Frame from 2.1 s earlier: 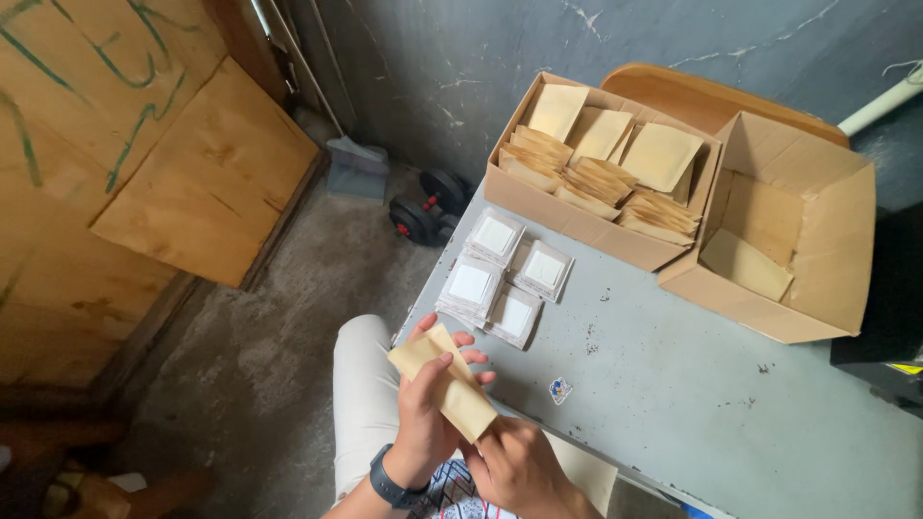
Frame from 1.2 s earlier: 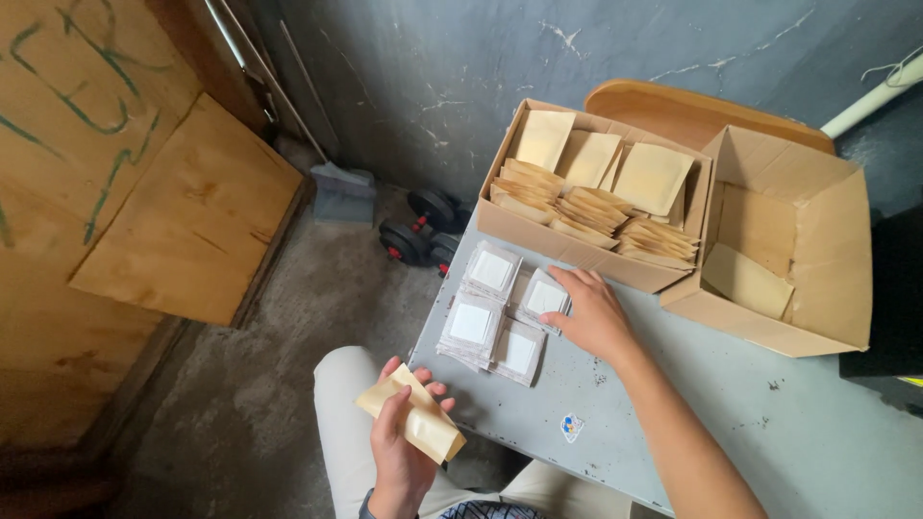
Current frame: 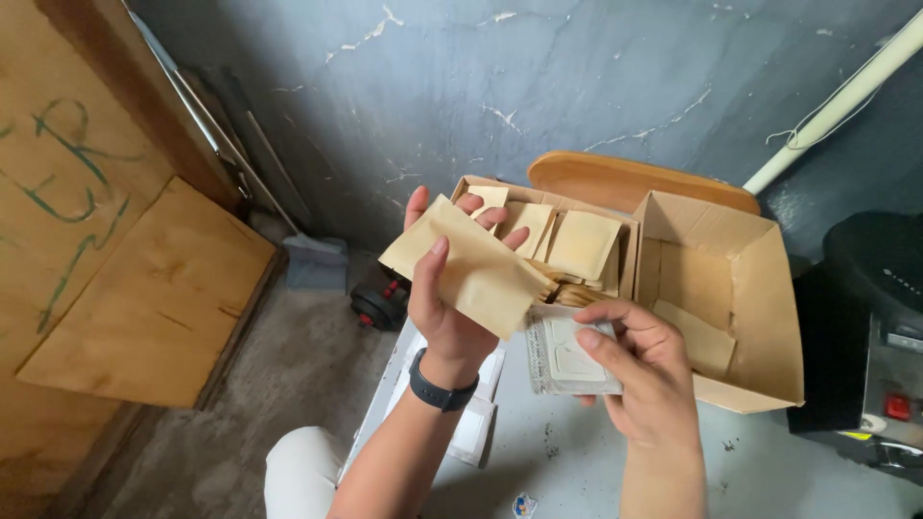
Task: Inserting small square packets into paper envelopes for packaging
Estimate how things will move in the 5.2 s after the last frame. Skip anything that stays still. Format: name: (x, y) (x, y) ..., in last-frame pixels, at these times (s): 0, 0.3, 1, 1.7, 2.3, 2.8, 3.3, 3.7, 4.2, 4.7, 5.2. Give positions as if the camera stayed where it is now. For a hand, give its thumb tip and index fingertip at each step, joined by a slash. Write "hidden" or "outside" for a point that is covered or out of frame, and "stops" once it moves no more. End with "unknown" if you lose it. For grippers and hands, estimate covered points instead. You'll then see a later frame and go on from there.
tan paper envelope: (464, 267) (491, 258) (499, 246) (501, 249) (496, 249) (500, 246) (504, 250) (512, 251) (511, 249) (531, 242) (541, 239)
white square packet: (574, 356) (578, 330) (591, 311) (593, 313) (590, 306) (586, 308) (590, 306) (601, 310) (596, 309) (613, 309) (609, 315)
left hand: (441, 242)/(425, 193) (475, 235)/(465, 177) (487, 222)/(476, 171) (496, 229)/(479, 169) (487, 227)/(466, 172) (500, 234)/(473, 173) (503, 231)/(480, 176) (520, 244)/(485, 180) (521, 245)/(479, 181) (535, 236)/(497, 156) (540, 229)/(477, 179)
right hand: (585, 335)/(580, 323) (589, 315)/(582, 304) (605, 301)/(602, 292) (604, 301)/(599, 292) (602, 300)/(603, 290) (598, 296)/(596, 289) (598, 297)/(596, 288) (610, 296)/(605, 289) (603, 294)/(601, 264) (598, 300)/(620, 275) (590, 301)/(608, 291)

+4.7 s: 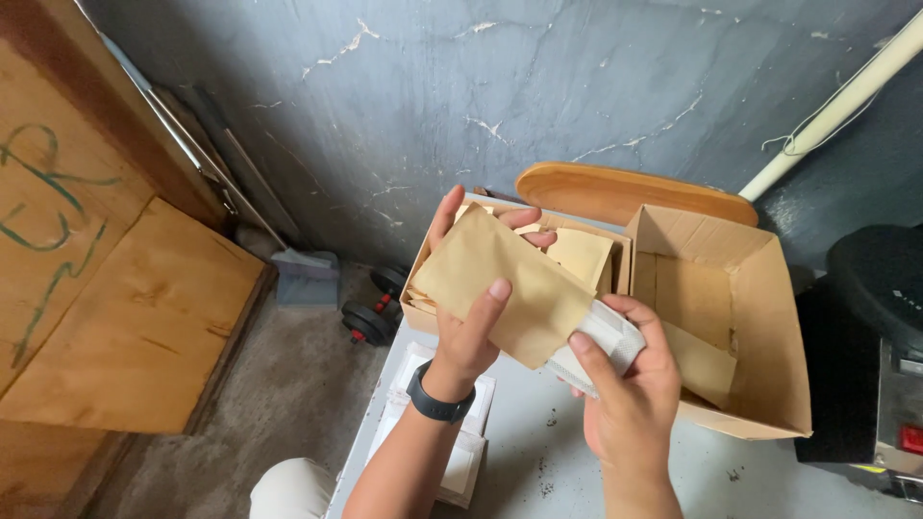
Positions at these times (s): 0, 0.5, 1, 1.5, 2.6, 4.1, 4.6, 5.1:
tan paper envelope: (502, 285) (515, 278) (473, 285) (470, 285) (477, 290) (489, 292) (483, 300) (508, 304)
white square packet: (597, 349) (588, 370) (531, 372) (529, 378) (520, 367) hidden hidden hidden
left hand: (504, 282)/(464, 189) (510, 272)/(447, 210) (468, 262)/(438, 218) (457, 267)/(434, 218) (471, 275)/(442, 230) (496, 278)/(459, 227) (479, 278)/(460, 229) (517, 295)/(488, 239)
right hand: (581, 337)/(605, 306) (570, 346)/(588, 336) (548, 366)/(541, 359) (546, 372)/(539, 367) (548, 355)/(535, 351) (539, 340)/(532, 339) (534, 344)/(528, 344) (546, 339)/(544, 337)

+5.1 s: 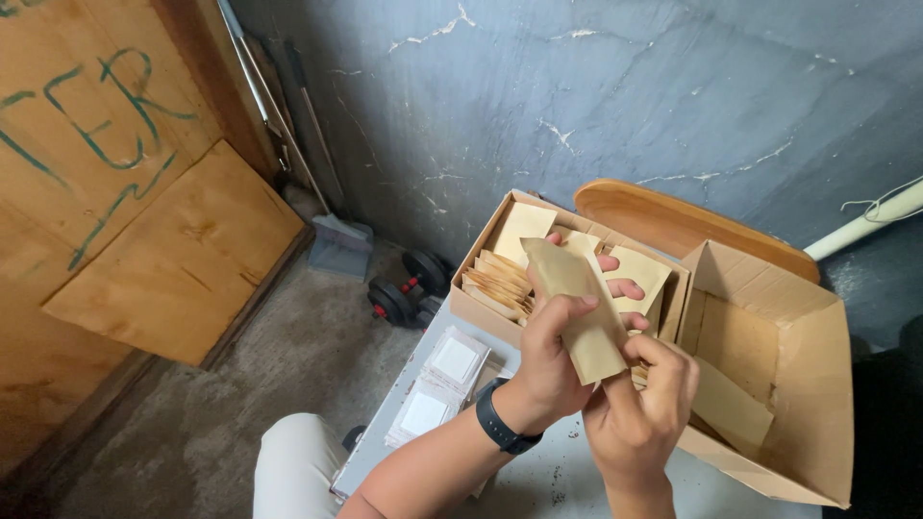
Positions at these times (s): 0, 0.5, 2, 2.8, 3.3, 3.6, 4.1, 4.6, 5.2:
tan paper envelope: (575, 308) (580, 311) (747, 375) (705, 358) (709, 368) (677, 330) (650, 329) (638, 326) (631, 328)
left hand: (589, 301)/(565, 241) (585, 290)/(563, 242) (712, 403)/(675, 388) (695, 353)/(645, 366) (697, 380)/(690, 362) (669, 327)/(670, 328) (669, 351)/(669, 324) (660, 345)/(648, 339) (657, 336)/(667, 299)
right hand: (610, 351)/(605, 348) (622, 353)/(607, 351) (795, 369)/(784, 356) (721, 365)/(721, 347) (751, 368)/(718, 383) (676, 363)/(675, 341) (646, 372)/(650, 380) (627, 373)/(643, 400) (624, 371)/(648, 402)

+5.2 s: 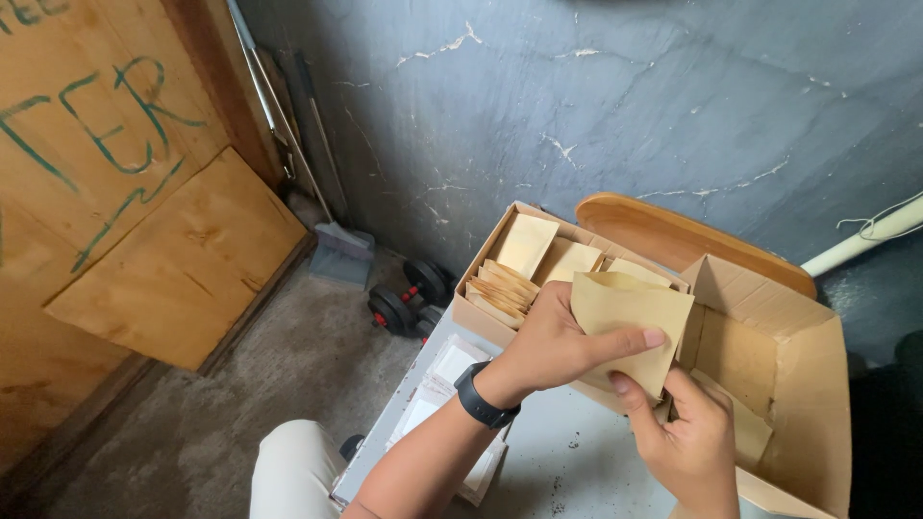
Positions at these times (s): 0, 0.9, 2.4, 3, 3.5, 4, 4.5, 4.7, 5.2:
tan paper envelope: (630, 334) (640, 329) (671, 321) (664, 306) (672, 340) (731, 346) (628, 306) (599, 268) (568, 264)
left hand: (656, 342)/(665, 306) (651, 326)/(629, 345) (639, 294)/(594, 342) (639, 309)/(609, 336) (647, 319)/(577, 339) (546, 251)/(545, 256) (435, 212)/(444, 213) (429, 209)/(440, 204) (435, 208)/(442, 203)
right hand: (623, 378)/(647, 409) (629, 376)/(641, 401) (651, 371)/(656, 351) (646, 369)/(638, 392) (660, 371)/(663, 352) (746, 352)/(749, 353) (663, 330)/(701, 301) (632, 291)/(648, 263) (576, 277)/(578, 263)

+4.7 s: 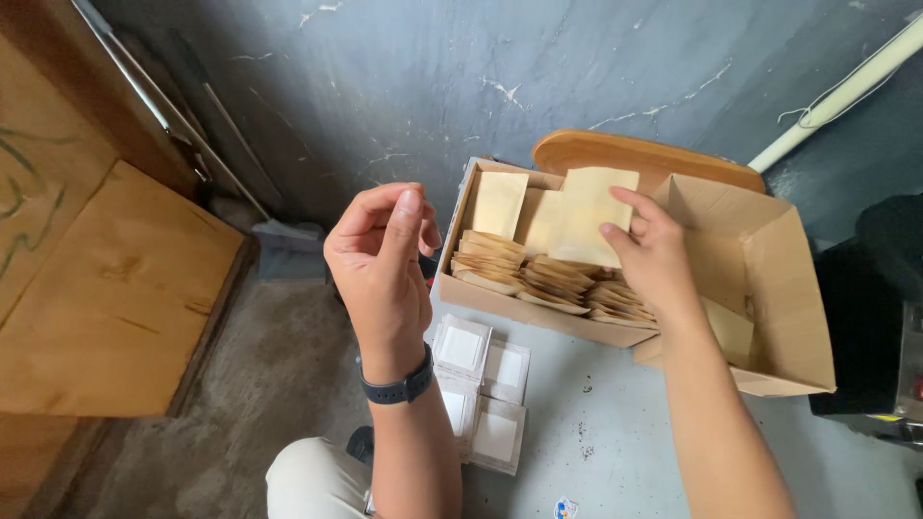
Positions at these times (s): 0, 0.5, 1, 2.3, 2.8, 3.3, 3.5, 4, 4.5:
tan paper envelope: (593, 216) (550, 217) (556, 211) stops
tan paper envelope: (725, 332) (725, 332) (725, 332) (734, 328) (765, 294) (704, 290) (751, 293) (752, 287) (758, 287)
left hand: (409, 197)/(418, 188) (414, 194)/(419, 185) (434, 199)/(436, 190) (511, 222)/(511, 212) (659, 288)/(640, 228) (627, 255)/(617, 231) (657, 272)/(638, 281) (650, 277)/(647, 289) (664, 304)/(656, 311)
right hand: (614, 228)/(624, 195) (552, 225)/(550, 209) (707, 271)/(705, 262) (735, 328)/(725, 327) (752, 299)/(745, 290) (673, 298)/(669, 313) (681, 302)/(673, 276) (660, 312)/(672, 276) (680, 295)/(683, 296)

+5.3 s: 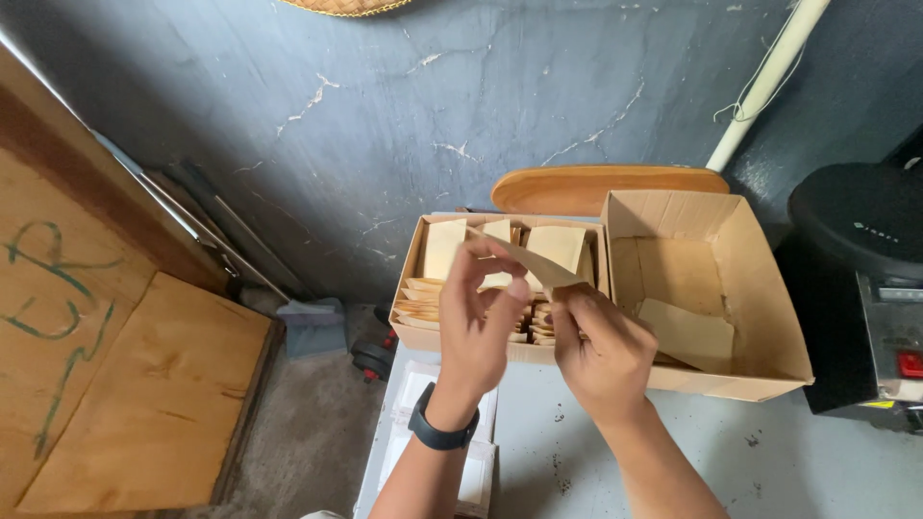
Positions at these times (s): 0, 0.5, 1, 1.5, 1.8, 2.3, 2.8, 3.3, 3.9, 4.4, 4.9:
tan paper envelope: (537, 270) (467, 283) (462, 284) (455, 284) (366, 274) (323, 282) (326, 282) (350, 280) (407, 280) stops
white square packet: (477, 409) (477, 409) (477, 409) (477, 409) (477, 409) (457, 399) (437, 390) (505, 337) (509, 321) (515, 318) (517, 320)
left hand: (524, 279)/(513, 256) (464, 265)/(454, 220) (468, 264)/(448, 204) (452, 252)/(438, 211) (351, 246)/(329, 221) (301, 257)/(278, 230) (306, 255)/(281, 227) (321, 257)/(310, 212) (399, 261)/(378, 200) stops
right hand: (568, 291)/(557, 312) (509, 339)/(513, 356) (502, 349)/(500, 336) (487, 355)/(484, 328) (472, 334)/(460, 338) (428, 407)/(429, 357) (436, 398)/(441, 374) (503, 333)/(505, 316) (507, 315)/(508, 298) (516, 308)/(520, 295) (513, 309)/(525, 295)

